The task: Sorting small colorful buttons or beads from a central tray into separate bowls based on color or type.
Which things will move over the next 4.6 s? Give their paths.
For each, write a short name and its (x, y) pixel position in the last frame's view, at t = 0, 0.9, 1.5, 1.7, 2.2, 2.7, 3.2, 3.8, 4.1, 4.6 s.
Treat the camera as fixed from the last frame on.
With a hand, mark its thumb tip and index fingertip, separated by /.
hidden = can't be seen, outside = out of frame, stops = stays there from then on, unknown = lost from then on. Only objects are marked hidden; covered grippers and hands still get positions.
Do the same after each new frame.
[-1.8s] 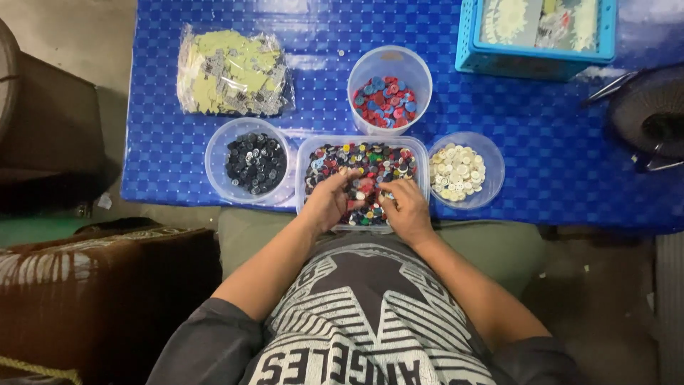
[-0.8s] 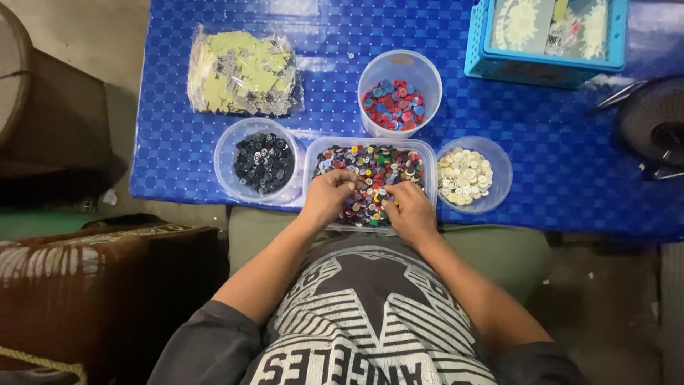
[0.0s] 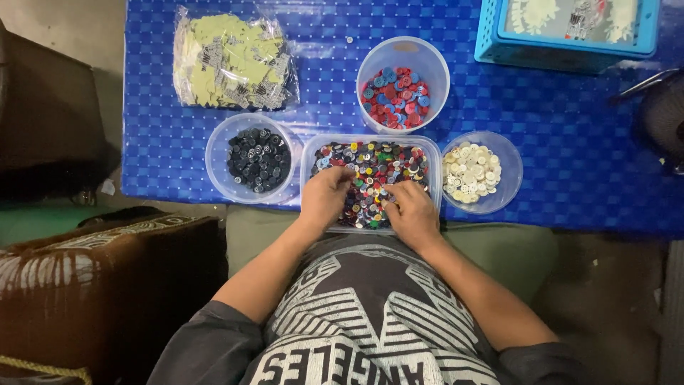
left hand: (348, 184)/(353, 177) (366, 142)/(368, 127) (329, 199)/(329, 188) (331, 192)/(329, 190) (333, 180)/(327, 180) (318, 181)/(317, 182) (344, 173)/(341, 175) (342, 172)/(339, 165) (348, 176)/(342, 170) (255, 169)/(245, 155)

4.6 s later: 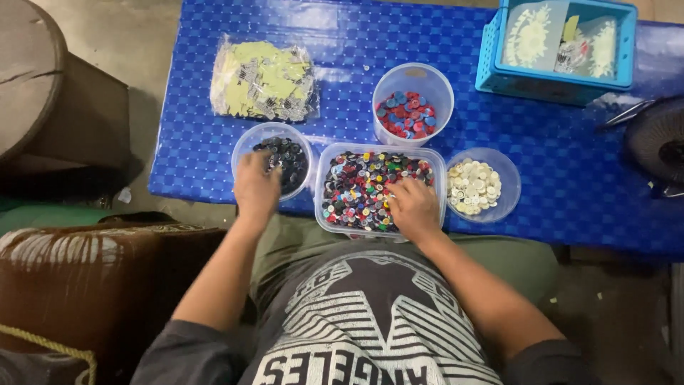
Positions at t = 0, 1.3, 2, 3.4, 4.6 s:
left hand: (278, 171)/(270, 157) (364, 184)/(359, 188) (368, 167)/(366, 170) (352, 186)/(353, 184) (352, 188)/(353, 187)
right hand: (388, 198)/(388, 190) (412, 188)/(410, 185) (409, 189)/(409, 184) (405, 186)/(403, 183) (418, 185)/(415, 183)

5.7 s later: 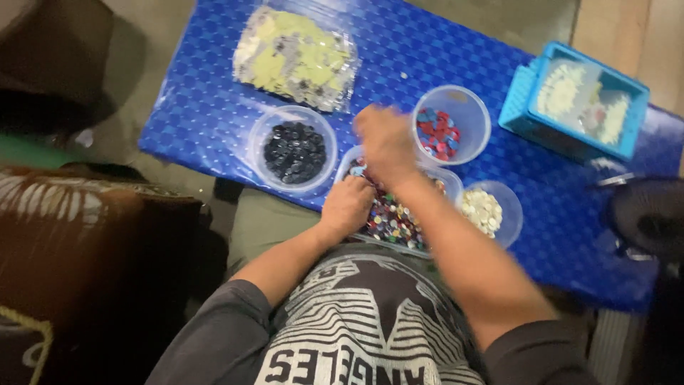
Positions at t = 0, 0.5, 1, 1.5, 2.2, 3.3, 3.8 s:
left hand: (373, 197)/(368, 199) (373, 193)/(375, 189) (364, 185)/(369, 173) (371, 169)/(368, 170) (440, 154)/(445, 146) (377, 207)/(377, 198) (371, 207)/(374, 197)
right hand: (365, 121)/(362, 130) (453, 166)/(455, 156) (407, 201)/(411, 205) (419, 215)/(424, 218) (421, 212)/(425, 215) (457, 189)/(459, 175) (417, 212)/(419, 208)

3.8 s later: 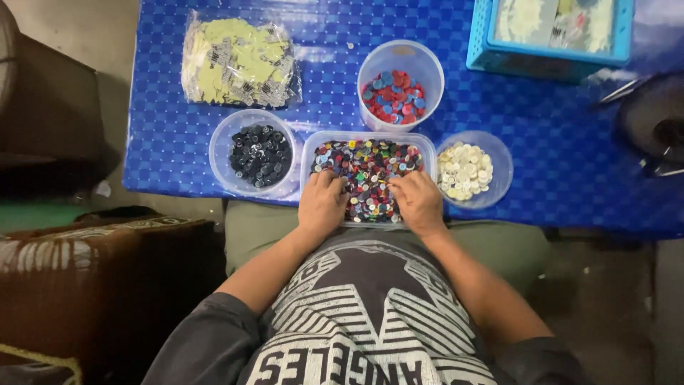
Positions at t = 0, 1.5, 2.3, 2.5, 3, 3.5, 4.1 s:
left hand: (345, 194)/(343, 183) (342, 188)/(343, 184) (343, 172)/(345, 179) (338, 171)/(338, 180) (344, 175)/(342, 184) (286, 153)/(290, 162) (293, 144)/(301, 158)
right hand: (389, 187)/(391, 183) (425, 132)/(426, 122) (394, 184)/(398, 174) stops

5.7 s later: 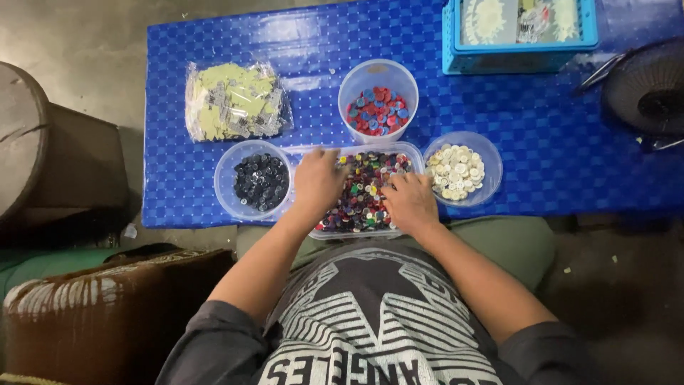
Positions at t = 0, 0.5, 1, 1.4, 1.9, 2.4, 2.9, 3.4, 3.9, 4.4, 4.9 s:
black button: hidden hidden (400, 184) hidden hidden hidden (382, 190) (355, 189) (326, 187) (294, 185) hidden
left hand: (349, 169)/(338, 153) (341, 206)/(337, 197) (343, 203)/(338, 199) (343, 203)/(337, 198) (344, 202)/(337, 200) (342, 202)/(335, 201) (344, 202)/(337, 201) (342, 203)/(336, 199) (337, 197)/(331, 205) (339, 198)/(338, 204) (342, 198)/(338, 200)
right hand: (384, 200)/(385, 191) (386, 196)/(389, 192) (398, 189)/(396, 186) (398, 191)/(397, 193) (387, 182)/(386, 187) (352, 190)/(353, 189) (389, 186)/(376, 182) (399, 195)/(395, 186) (310, 198)/(309, 189) (297, 163)/(287, 180) (382, 183)/(380, 172)

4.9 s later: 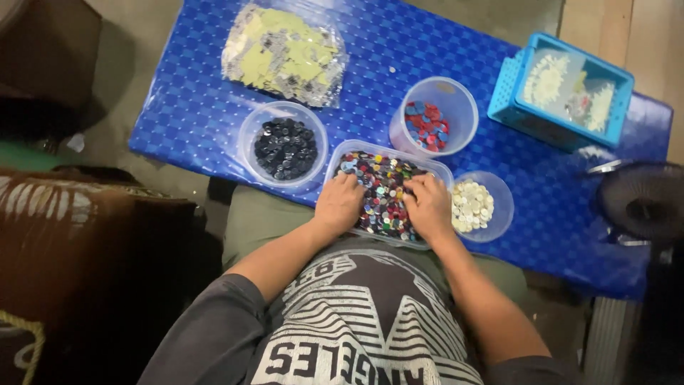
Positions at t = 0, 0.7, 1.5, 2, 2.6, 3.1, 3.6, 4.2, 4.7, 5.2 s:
black button: hidden hidden hidden (418, 208) (444, 175) (469, 137) hidden hidden hidden hidden
left hand: (361, 196)/(357, 196) (376, 167)/(382, 179) (335, 188)/(338, 176) (364, 198)/(367, 189) (366, 197)/(368, 191) (366, 198)/(367, 192) (366, 200)/(367, 193) (370, 201)/(373, 188) (380, 189)/(371, 185) (382, 199)/(376, 196)
right hand: (403, 195)/(405, 184) (401, 206)/(406, 197) (399, 211)/(399, 196) (413, 212)/(410, 202) (436, 177)/(436, 173) (465, 139)/(462, 137) (378, 155)/(370, 146) (424, 200)/(419, 187) (412, 204)/(412, 195) (405, 201)/(403, 190)

